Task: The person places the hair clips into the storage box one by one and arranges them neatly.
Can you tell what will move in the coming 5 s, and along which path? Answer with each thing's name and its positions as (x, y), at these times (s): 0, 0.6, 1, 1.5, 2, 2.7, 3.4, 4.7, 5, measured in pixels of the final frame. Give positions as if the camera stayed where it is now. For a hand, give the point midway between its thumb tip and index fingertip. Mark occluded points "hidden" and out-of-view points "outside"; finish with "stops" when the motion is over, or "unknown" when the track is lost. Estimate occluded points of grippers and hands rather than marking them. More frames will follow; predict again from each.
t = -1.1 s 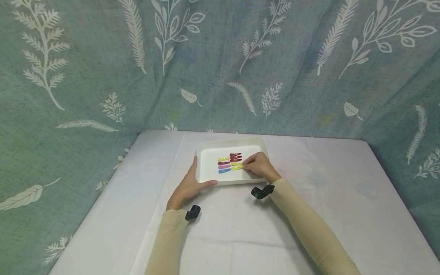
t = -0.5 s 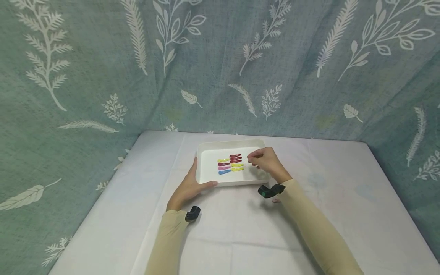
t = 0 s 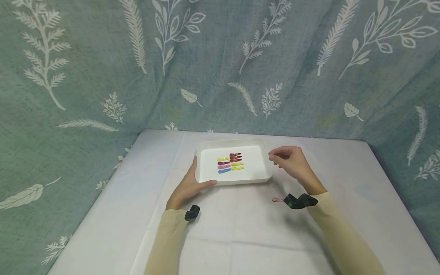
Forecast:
light pink hair clip: (278, 199) (278, 199) (278, 199) (278, 199) (278, 199) (278, 199) (278, 199) (272, 177) (265, 169)
right hand: (261, 155) (278, 173) (276, 184) (275, 197) (275, 200) (275, 200) (275, 199) (267, 175) (261, 169)

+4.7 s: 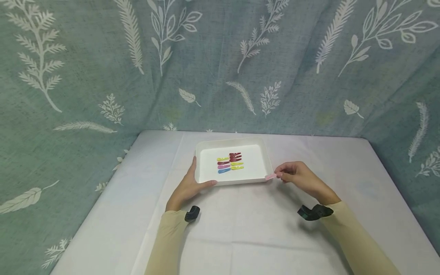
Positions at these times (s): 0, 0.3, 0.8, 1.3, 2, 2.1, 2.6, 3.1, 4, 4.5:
light pink hair clip: (272, 176) (264, 169) (254, 165) (245, 167) (239, 169) (239, 169) (238, 172) stops
right hand: (267, 175) (260, 169) (251, 165) (242, 164) (237, 167) (236, 168) (235, 169) (235, 170) (235, 170) (236, 165)

